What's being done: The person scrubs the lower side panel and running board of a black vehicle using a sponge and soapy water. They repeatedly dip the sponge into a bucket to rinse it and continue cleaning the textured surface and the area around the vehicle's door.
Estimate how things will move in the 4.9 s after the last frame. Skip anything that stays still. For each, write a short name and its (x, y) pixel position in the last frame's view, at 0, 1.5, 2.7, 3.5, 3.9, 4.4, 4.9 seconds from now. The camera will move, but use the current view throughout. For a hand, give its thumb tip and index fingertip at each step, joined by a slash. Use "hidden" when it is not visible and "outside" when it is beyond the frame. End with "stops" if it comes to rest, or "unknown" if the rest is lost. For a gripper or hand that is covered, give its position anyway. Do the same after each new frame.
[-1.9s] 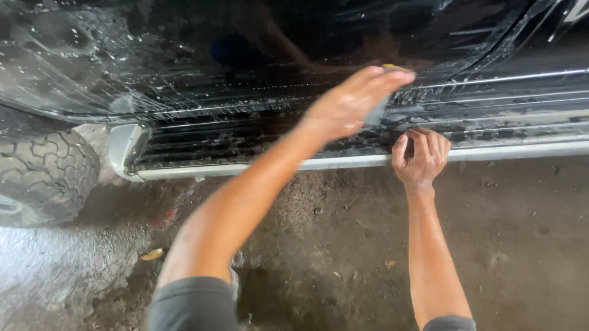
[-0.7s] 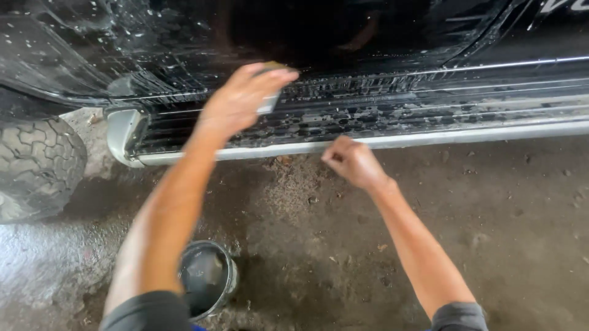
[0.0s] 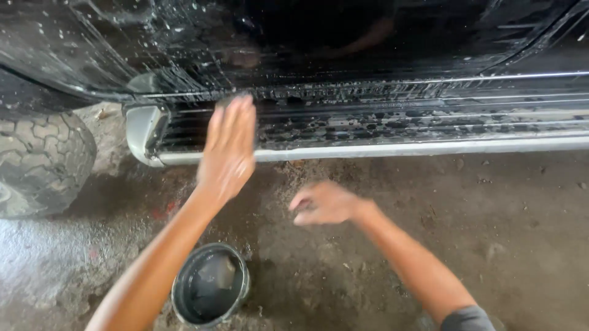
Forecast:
grey-green sponge pad with yellow edge: (235, 103) outside (447, 5) (359, 50) (421, 60) (371, 102) (383, 100)
left hand: (249, 151)/(256, 112) (244, 80)/(242, 38) (277, 53)/outside (280, 49)/outside (277, 50)/outside (275, 50)/outside (275, 47)/outside
right hand: (296, 225)/(292, 212) (480, 32)/outside (453, 10)/outside (382, 61)/(399, 26) (393, 74)/(406, 49) (369, 115)/(364, 95) (381, 111)/(376, 88)

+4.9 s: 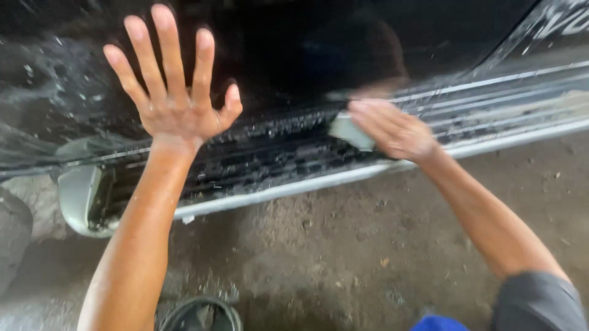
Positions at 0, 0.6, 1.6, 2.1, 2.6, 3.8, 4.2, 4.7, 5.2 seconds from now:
grey-green sponge pad with yellow edge: (357, 127) (264, 145) (378, 96) (379, 98) (385, 103) (252, 142) (262, 136) (263, 129) (249, 131)
left hand: (226, 87)/(205, 34) (223, 83)/(200, 32) (207, 81)/(194, 29) (207, 80)/(195, 32) (213, 85)/(202, 37) (207, 80)/(194, 33) (210, 82)/(195, 38) (204, 85)/(190, 38) (203, 83)/(184, 41)
right hand: (355, 136)/(349, 116) (287, 143)/(264, 128) (373, 109)/(364, 92) (374, 101)/(360, 98) (380, 116)/(376, 96) (303, 100)/(267, 115) (294, 109)/(259, 123) (288, 121)/(259, 119) (277, 122)/(252, 117)

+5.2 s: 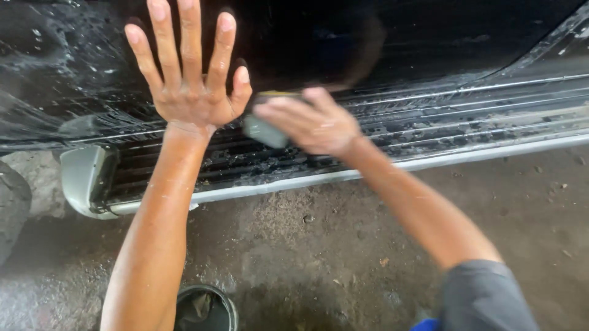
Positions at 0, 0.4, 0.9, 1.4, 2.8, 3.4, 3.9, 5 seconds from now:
grey-green sponge pad with yellow edge: (271, 120) (354, 109) (384, 106) (384, 93) (543, 11) (289, 73) (248, 118) (286, 132)
right hand: (300, 112)/(277, 105) (361, 115)/(345, 100) (382, 108)/(363, 94) (376, 100)/(359, 83) (481, 21)/(484, 4) (305, 93)/(304, 58) (279, 116)/(257, 103) (313, 134)/(289, 118)

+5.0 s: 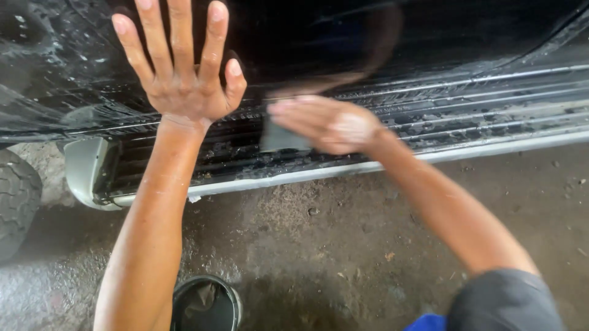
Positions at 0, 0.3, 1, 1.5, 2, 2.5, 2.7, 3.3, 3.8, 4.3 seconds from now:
grey-green sponge pad with yellow edge: (287, 127) (335, 118) (316, 116) (315, 117) (355, 109) (375, 90) (318, 92) (277, 70) (235, 47) (254, 2)
left hand: (228, 60)/(215, 9) (224, 60)/(212, 10) (222, 58)/(206, 6) (216, 59)/(201, 6) (209, 58)/(192, 5) (211, 58)/(193, 6) (209, 60)/(193, 9) (214, 61)/(205, 6) (224, 60)/(188, 5) (224, 75)/(193, 19)
right hand: (315, 128)/(291, 112) (348, 127)/(329, 106) (338, 119)/(320, 97) (338, 115)/(314, 103) (387, 91)/(359, 85) (388, 79)/(363, 82) (334, 91)/(312, 79) (325, 67)/(297, 46) (291, 67)/(249, 40) (311, 34)/outside

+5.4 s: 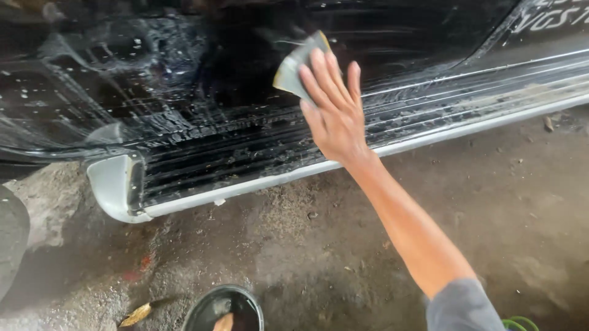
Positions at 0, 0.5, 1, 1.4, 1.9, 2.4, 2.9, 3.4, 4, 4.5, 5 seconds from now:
grey-green sponge pad with yellow edge: (304, 67) (431, 95) (452, 93) (304, 191) (325, 149) (351, 96) (379, 37) (438, 37) (453, 42) (443, 44) (465, 11)
left hand: (244, 317)/(245, 318) (263, 58)/(260, 69) (373, 91)/(410, 59) (271, 206)/(255, 163) (213, 303)/(209, 298) (201, 310)/(199, 298) (361, 71)/(407, 26) (425, 61)/(454, 33) (446, 66)/(463, 38) (427, 70)/(476, 25) (455, 48)/outside
right hand: (306, 100)/(308, 65) (421, 110)/(418, 98) (458, 97)/(452, 119) (315, 197)/(308, 198) (221, 322)/(219, 312) (228, 324)/(221, 313) (395, 128)/(384, 122) (417, 121)/(410, 114) (417, 120)/(412, 113) (416, 126)/(411, 121) (420, 130)/(414, 127)

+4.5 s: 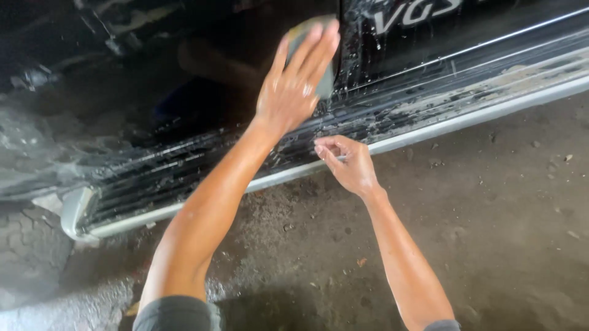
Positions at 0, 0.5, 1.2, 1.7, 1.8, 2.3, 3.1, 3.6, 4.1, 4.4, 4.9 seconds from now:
grey-green sponge pad with yellow edge: (313, 55) (335, 8) (282, 46) (330, 27) (306, 35) (268, 71) (311, 73) (301, 60) (332, 33) (333, 34) (312, 55)
left hand: (315, 84)/(335, 28) (346, 52)/outside (312, 69)/(291, 25) (328, 58)/(321, 2) (312, 66)/(310, 7) (264, 98)/(280, 54) (300, 94)/(323, 53) (297, 93)/(322, 48) (342, 72)/(333, 16) (339, 73)/(337, 12) (319, 86)/(323, 31)
right hand: (319, 148)/(319, 142) (326, 151)/(325, 147) (342, 142)/(341, 138) (333, 138)/(333, 133) (324, 144)/(323, 138) (326, 147)/(325, 140) (317, 143)/(317, 137) (327, 146)/(326, 142) (327, 146)/(326, 142) (327, 152)/(326, 144) (331, 149)/(330, 144)

